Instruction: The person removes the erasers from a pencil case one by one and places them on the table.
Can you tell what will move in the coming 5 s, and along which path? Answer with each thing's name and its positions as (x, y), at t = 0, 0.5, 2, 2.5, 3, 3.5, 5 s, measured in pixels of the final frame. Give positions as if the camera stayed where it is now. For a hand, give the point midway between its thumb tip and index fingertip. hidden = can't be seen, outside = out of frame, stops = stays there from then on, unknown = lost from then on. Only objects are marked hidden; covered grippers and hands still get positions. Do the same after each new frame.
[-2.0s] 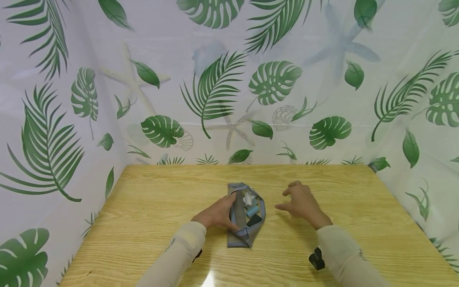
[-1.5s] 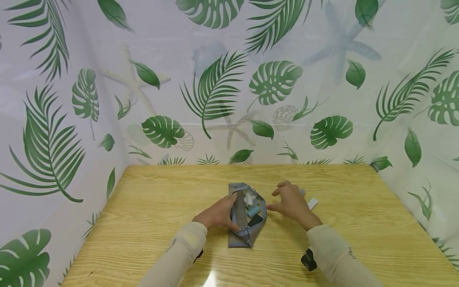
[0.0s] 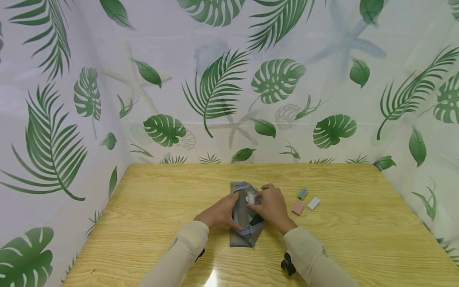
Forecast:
white eraser with pale sleeve: (250, 196) (251, 196) (254, 197) (255, 197) (260, 198) (271, 194) (310, 208)
right hand: (257, 198) (258, 197) (263, 198) (265, 197) (269, 196) (280, 194) (315, 207)

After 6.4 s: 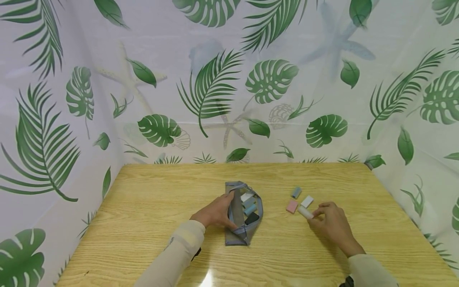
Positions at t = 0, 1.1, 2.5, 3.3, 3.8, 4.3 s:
right hand: (311, 213) (310, 208) (271, 196) (261, 201) (257, 207) (257, 207)

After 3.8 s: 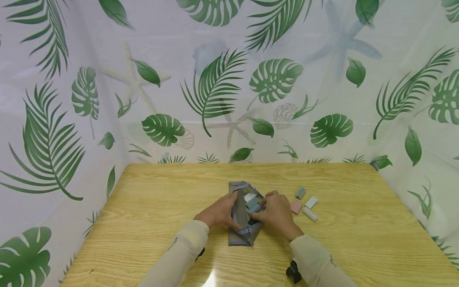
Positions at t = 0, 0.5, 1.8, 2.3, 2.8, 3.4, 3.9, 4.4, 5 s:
light blue eraser: (255, 209) (254, 209) (255, 206) (257, 204) (263, 198) (278, 193) (292, 192) (306, 193) (318, 200)
right hand: (260, 207) (260, 208) (261, 204) (263, 202) (269, 197) (283, 193) (296, 190) (307, 193) (319, 199)

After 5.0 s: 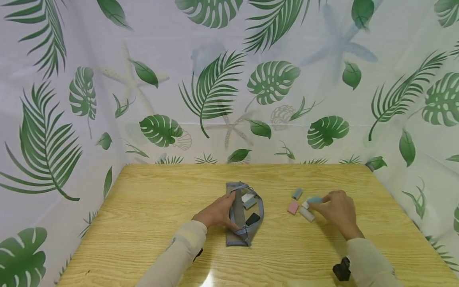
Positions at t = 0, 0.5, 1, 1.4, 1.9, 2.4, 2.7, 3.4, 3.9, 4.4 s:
light blue eraser: (315, 200) (320, 205) (320, 208) stops
right hand: (315, 200) (320, 205) (320, 208) (319, 209) (319, 209) (321, 212) (321, 211) (302, 196) (279, 196) (264, 203)

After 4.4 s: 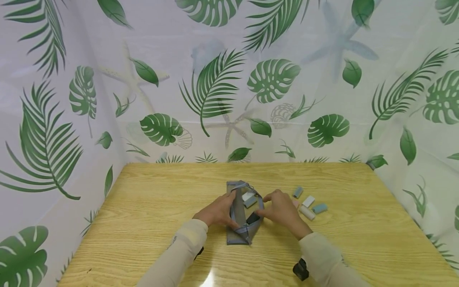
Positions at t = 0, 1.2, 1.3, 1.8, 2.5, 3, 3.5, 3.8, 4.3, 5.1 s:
black eraser: (252, 218) (253, 217) (253, 217) (253, 217) (254, 215) (257, 209) (268, 197) (274, 192) (280, 187) (284, 189)
right hand: (264, 202) (258, 212) (259, 212) (259, 213) (259, 212) (261, 206) (271, 195) (277, 190) (283, 185) (286, 187)

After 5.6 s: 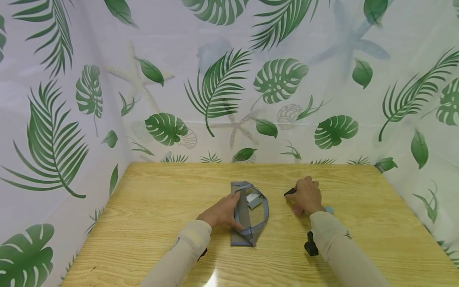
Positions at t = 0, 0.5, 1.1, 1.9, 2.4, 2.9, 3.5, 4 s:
right hand: (292, 190) (292, 191) (292, 193) (293, 193) (292, 189) (285, 188) (275, 190) (269, 194)

